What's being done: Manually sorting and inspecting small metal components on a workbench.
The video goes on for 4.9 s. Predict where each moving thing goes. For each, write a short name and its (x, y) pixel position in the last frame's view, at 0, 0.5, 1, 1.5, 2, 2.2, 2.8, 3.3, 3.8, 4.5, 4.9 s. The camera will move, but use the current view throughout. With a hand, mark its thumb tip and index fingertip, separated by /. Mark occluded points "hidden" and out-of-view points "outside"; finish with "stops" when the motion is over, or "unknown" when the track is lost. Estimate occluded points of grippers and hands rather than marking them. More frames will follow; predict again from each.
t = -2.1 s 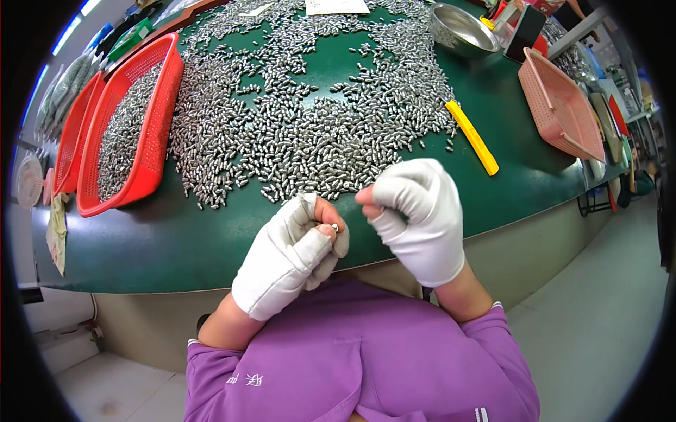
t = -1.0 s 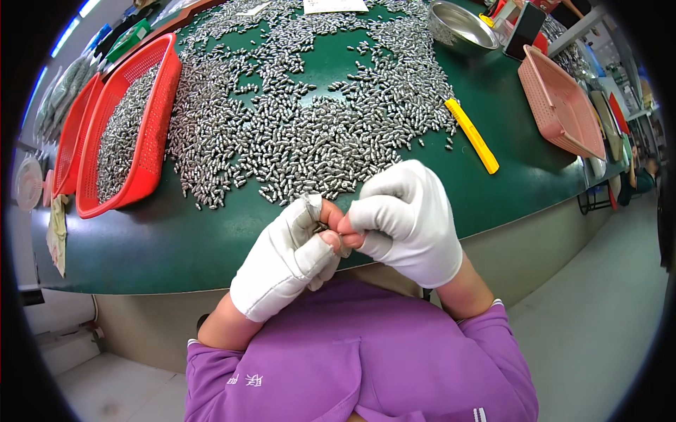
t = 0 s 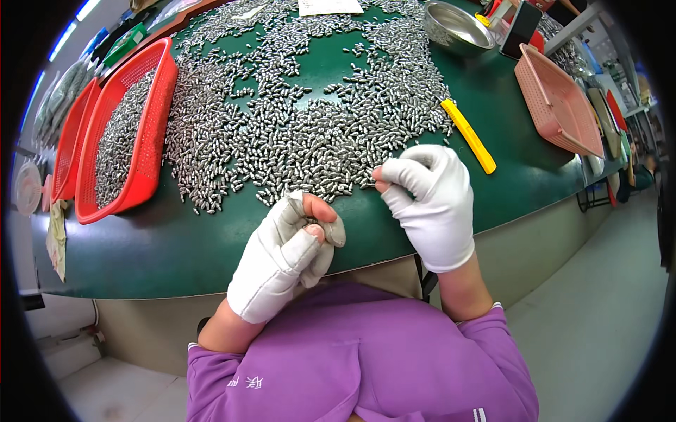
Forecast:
small silver metal pellet: hidden (358, 195) (345, 219) (334, 232) hidden hidden hidden hidden hidden hidden hidden
small silver metal pellet: hidden hidden hidden hidden hidden hidden hidden (370, 203) (338, 231) hidden hidden
left hand: (322, 222)/(326, 216) (324, 227)/(327, 222) (330, 226)/(333, 220) (330, 222)/(331, 224) (317, 227)/(320, 215) (318, 228)/(324, 216) (323, 227)/(323, 220) (324, 228)/(331, 218) (336, 232)/(335, 235) (312, 198)/(324, 199) (304, 191)/(316, 190)
right hand: (384, 182)/(386, 175) (372, 195)/(373, 189) (349, 222)/(357, 209) (341, 237)/(346, 227) (388, 190)/(389, 182) (386, 192)/(387, 181) (384, 203)/(388, 195) (376, 206)/(381, 197) (344, 237)/(350, 227) (339, 210)/(359, 205) (338, 200)/(345, 191)

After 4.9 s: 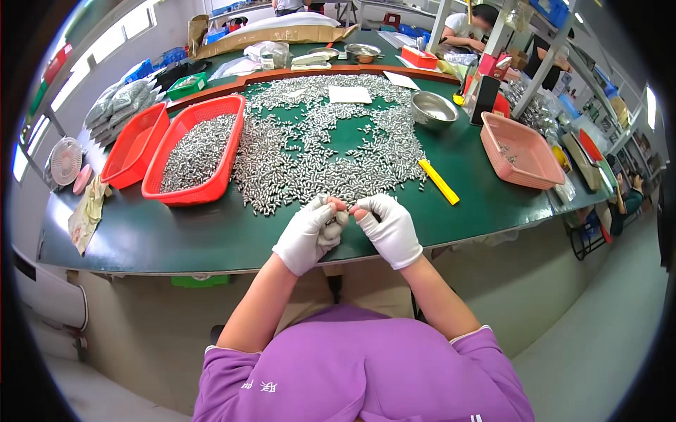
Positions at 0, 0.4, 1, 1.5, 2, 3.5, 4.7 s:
yellow utility knife: (439, 181) (439, 181) (439, 181) (439, 181) (439, 181) (439, 181) (385, 245)
small silver metal pellet: hidden hidden hidden hidden (378, 217) (357, 235) (355, 243)
left hand: (332, 204)/(339, 206) (327, 205)/(333, 201) (336, 208)/(342, 215) (356, 226)/(357, 226) (354, 215)/(360, 218) (350, 238)/(352, 227) (341, 241)/(342, 235)
right hand: (353, 212)/(357, 210) (366, 203)/(370, 198) (393, 216)/(396, 212) (356, 224)/(363, 218) (370, 223)/(381, 214) (387, 214)/(391, 198) (405, 273)/(390, 243)

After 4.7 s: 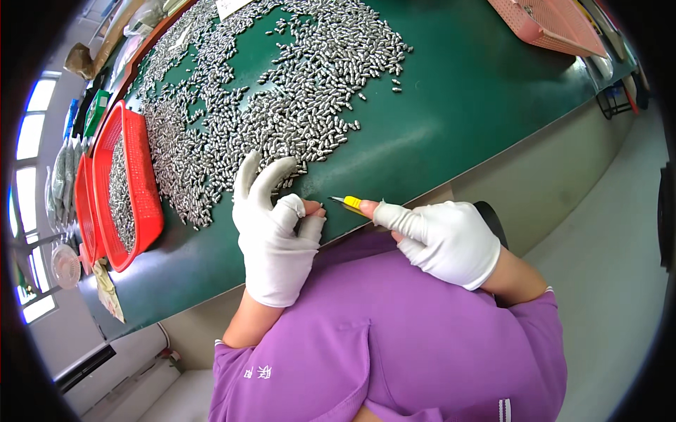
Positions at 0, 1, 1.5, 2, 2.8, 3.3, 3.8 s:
yellow utility knife: (361, 208) (379, 164) (430, 77) stops
small silver metal pellet: hidden hidden hidden hidden hidden (328, 183) (310, 200)
left hand: (304, 212)/(297, 216) (301, 210)/(300, 206) (289, 203)/(303, 191) (312, 198)/(319, 187) (300, 200)/(319, 191) (308, 201)/(321, 189) (304, 196)/(312, 202)
right hand: (405, 230)/(369, 202) (415, 205)/(382, 162) (376, 140)/(374, 125) (336, 178)/(338, 172) (375, 131)/(365, 114) (334, 188)/(335, 173) (336, 175)/(337, 162)

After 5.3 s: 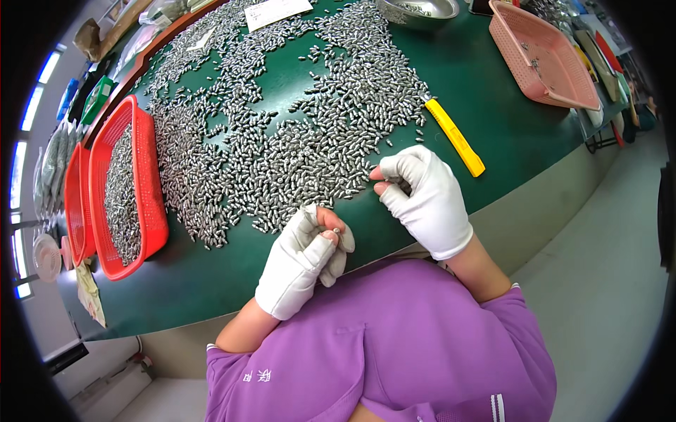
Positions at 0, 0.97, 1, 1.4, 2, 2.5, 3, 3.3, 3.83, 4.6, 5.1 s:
yellow utility knife: (455, 137) (455, 137) (455, 137) (455, 137) (455, 137) (455, 137) (455, 137) (455, 137) (455, 137) (450, 132) (432, 222)
left hand: (334, 230)/(337, 228) (334, 226)/(339, 223) (336, 227)/(340, 224) (341, 232)/(341, 235) (332, 231)/(338, 234) (340, 229)/(342, 225) (331, 226)/(334, 228) (319, 224)/(322, 228) (316, 224)/(321, 227) (322, 232)/(314, 228) (334, 237)/(330, 232)
right hand: (378, 188)/(378, 179) (359, 206)/(365, 199) (357, 212)/(364, 204) (344, 238)/(345, 228) (363, 199)/(362, 189) (353, 226)/(357, 220) (349, 234)/(345, 227) (350, 233)/(331, 226) (386, 177)/(385, 171) (449, 142)/(462, 120) (448, 234)/(430, 210)

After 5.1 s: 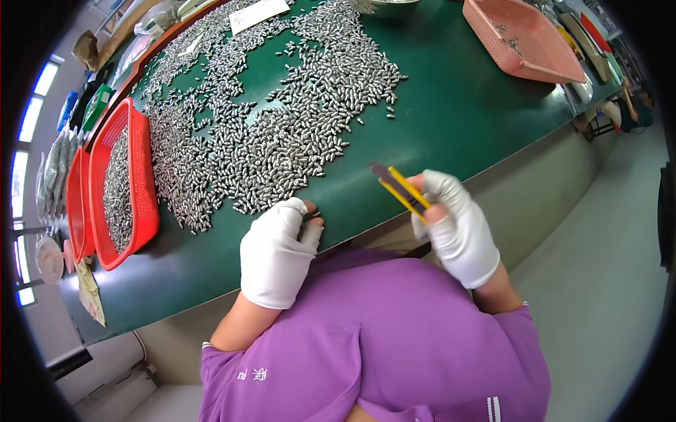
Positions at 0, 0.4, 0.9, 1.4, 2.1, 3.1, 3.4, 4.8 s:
yellow utility knife: (408, 194) (352, 223) (345, 226) (348, 211) (430, 98) stops
left hand: (314, 220)/(309, 214) (310, 221)/(306, 219) (313, 220)/(304, 221) (306, 216)/(304, 215) (281, 215)/(299, 205) (293, 210)/(298, 213) (294, 209)/(298, 212) (298, 208)/(306, 209)
right hand: (425, 206)/(409, 186) (388, 248)/(358, 216) (380, 251)/(350, 221) (389, 233)/(357, 201) (324, 158)/(321, 148) (304, 214)/(303, 203) (303, 208)/(308, 197) (302, 219)/(299, 207)

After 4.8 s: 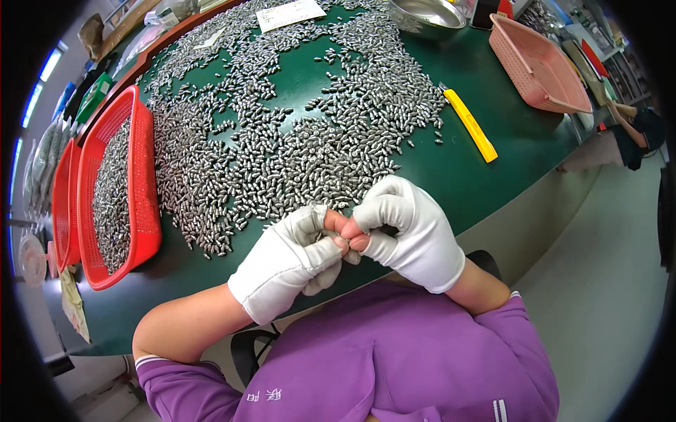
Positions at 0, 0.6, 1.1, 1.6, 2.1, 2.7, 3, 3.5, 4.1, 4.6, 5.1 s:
yellow utility knife: (471, 124) (471, 124) (471, 124) (462, 117) (455, 209) (370, 275) (369, 273) (483, 139) (485, 114) stops
handful of small silver metal pellets: hidden (320, 244) (307, 250) hidden hidden hidden hidden hidden hidden hidden hidden
small silver metal pellet: hidden (349, 248) (345, 251) (333, 260) (334, 263) (333, 263) (334, 262) hidden hidden hidden hidden
left hand: (346, 233)/(350, 234) (347, 249)/(343, 245) (341, 252)/(336, 251) (327, 265)/(321, 262) (327, 270)/(326, 264) (320, 270)/(321, 270) (327, 270)/(323, 271) (316, 266)/(312, 264) (95, 218)/(83, 208) (274, 258)/(254, 246) (272, 260)/(261, 245)
right hand: (348, 245)/(350, 232) (355, 250)/(364, 242) (373, 213)/(377, 209) (459, 134)/(479, 112) (470, 243)/(460, 193) (408, 299)/(385, 271) (414, 295)/(383, 269) (489, 167)/(488, 125) (384, 245)/(379, 238) (359, 237)/(347, 229) (450, 234)/(449, 230)

